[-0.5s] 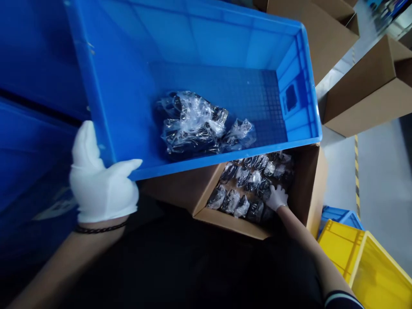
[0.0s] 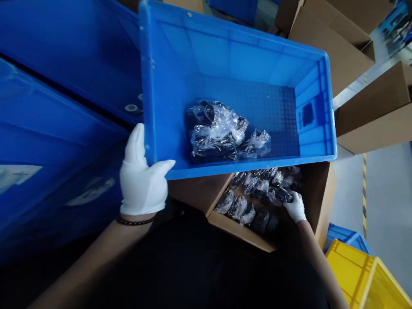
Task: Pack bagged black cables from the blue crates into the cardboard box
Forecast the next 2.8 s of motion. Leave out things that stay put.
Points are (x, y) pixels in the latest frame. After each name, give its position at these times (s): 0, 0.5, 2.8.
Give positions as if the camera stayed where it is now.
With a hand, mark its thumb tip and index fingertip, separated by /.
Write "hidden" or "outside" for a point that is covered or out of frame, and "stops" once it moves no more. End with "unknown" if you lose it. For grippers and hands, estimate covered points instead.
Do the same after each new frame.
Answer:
light blue plastic crate: (238, 99) (243, 102) (236, 110)
bagged black cable: (281, 196) hidden (250, 143)
left hand: (177, 164)/(141, 126) (176, 162)/(142, 127) (180, 154)/(140, 117)

